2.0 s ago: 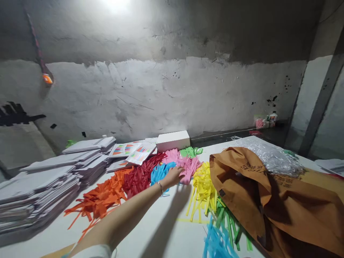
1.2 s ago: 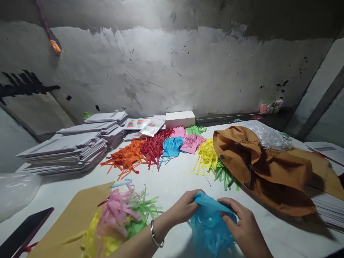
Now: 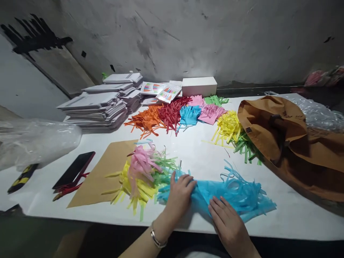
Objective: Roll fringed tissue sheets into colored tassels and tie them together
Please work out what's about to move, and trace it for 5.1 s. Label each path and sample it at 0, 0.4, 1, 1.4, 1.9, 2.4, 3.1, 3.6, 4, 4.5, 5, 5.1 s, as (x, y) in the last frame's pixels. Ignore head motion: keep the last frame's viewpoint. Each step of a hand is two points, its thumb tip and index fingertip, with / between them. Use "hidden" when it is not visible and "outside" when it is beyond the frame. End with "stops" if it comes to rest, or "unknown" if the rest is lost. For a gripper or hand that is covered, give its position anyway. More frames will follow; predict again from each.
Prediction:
left hand: (188, 191)/(198, 185) (180, 221)/(193, 201) (196, 214)/(204, 210) (197, 213)/(205, 212) (197, 191)/(195, 196) (195, 187)/(195, 188) (193, 193)/(194, 198) (194, 191)/(192, 192) (196, 199)/(196, 202) (193, 201)/(195, 204) (193, 196)/(193, 198) (193, 196)/(195, 197)
right hand: (217, 216)/(207, 208) (217, 213)/(207, 205) (225, 215)/(218, 211) (218, 213)/(210, 209) (216, 189)/(215, 191) (215, 201)/(209, 201) (217, 196)/(216, 201) (214, 201)/(210, 199) (210, 200)/(209, 206) (214, 202)/(209, 202) (216, 192)/(216, 196) (213, 196)/(209, 198)

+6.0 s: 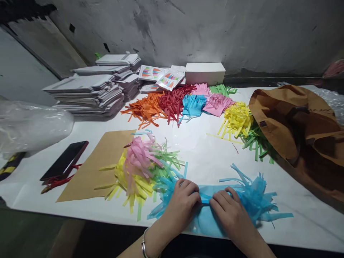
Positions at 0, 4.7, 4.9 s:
blue fringed tissue sheet: (206, 200) (233, 253) outside
left hand: (199, 198)/(200, 203) (231, 237)/(226, 232) (225, 247)/(222, 243)
right hand: (217, 204)/(210, 205) (236, 241)/(232, 253) (226, 241)/(225, 255)

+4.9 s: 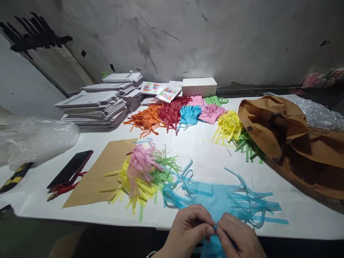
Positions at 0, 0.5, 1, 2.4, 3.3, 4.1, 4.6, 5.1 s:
blue fringed tissue sheet: (213, 240) (213, 246) (214, 249) (206, 253) (124, 150) stops
blue fringed tissue sheet: (218, 199) (218, 199) (218, 199) (218, 199) (214, 203) (204, 203) (207, 200) (207, 209)
left hand: (215, 229)/(214, 228) (216, 236)/(216, 234) (217, 235)/(215, 234) (205, 239)/(207, 242) (213, 241)/(223, 224) (186, 205)/(193, 199) (195, 206)/(202, 199) (193, 213)/(199, 215)
right hand: (218, 228)/(218, 243) (221, 233)/(219, 245) (222, 236)/(219, 249) unknown

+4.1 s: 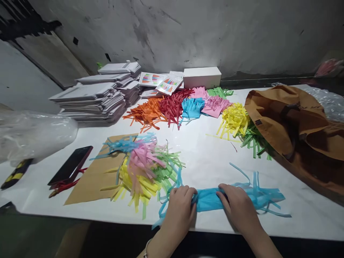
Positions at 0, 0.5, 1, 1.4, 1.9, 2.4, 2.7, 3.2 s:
blue fringed tissue sheet: (208, 199) (212, 197) (213, 206) (213, 205) (208, 209) (212, 208) (211, 209) (214, 226)
left hand: (190, 202)/(198, 197) (200, 204)/(207, 197) (198, 211)/(205, 213) (196, 200)/(197, 204) (201, 208)/(205, 213) (197, 206)/(199, 211) (197, 210)/(207, 212) (206, 223)/(206, 230)
right hand: (219, 190)/(218, 187) (223, 206)/(217, 210) (228, 212)/(223, 213) (229, 196)/(226, 198) (214, 212)/(210, 213) (228, 203)/(228, 209) (224, 212)/(217, 212) (228, 230)/(222, 231)

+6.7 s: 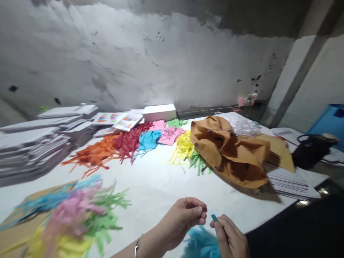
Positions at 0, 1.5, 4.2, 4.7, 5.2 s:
blue fringed tissue sheet: (204, 240) outside (79, 193) stops
left hand: (206, 211)/(205, 210) outside (114, 171)/(118, 165) (143, 153)/(142, 150) (112, 155)/(111, 152)
right hand: (218, 225)/(210, 228) outside unknown

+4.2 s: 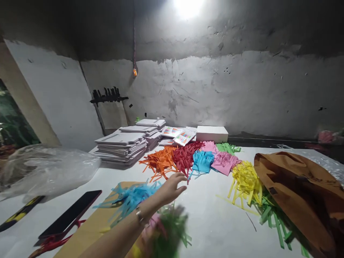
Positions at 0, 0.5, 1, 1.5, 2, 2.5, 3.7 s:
left hand: (184, 185)/(186, 179) (199, 171)/(197, 167) (174, 164)/(173, 161) (188, 163)/(190, 160) (181, 169)/(182, 170) stops

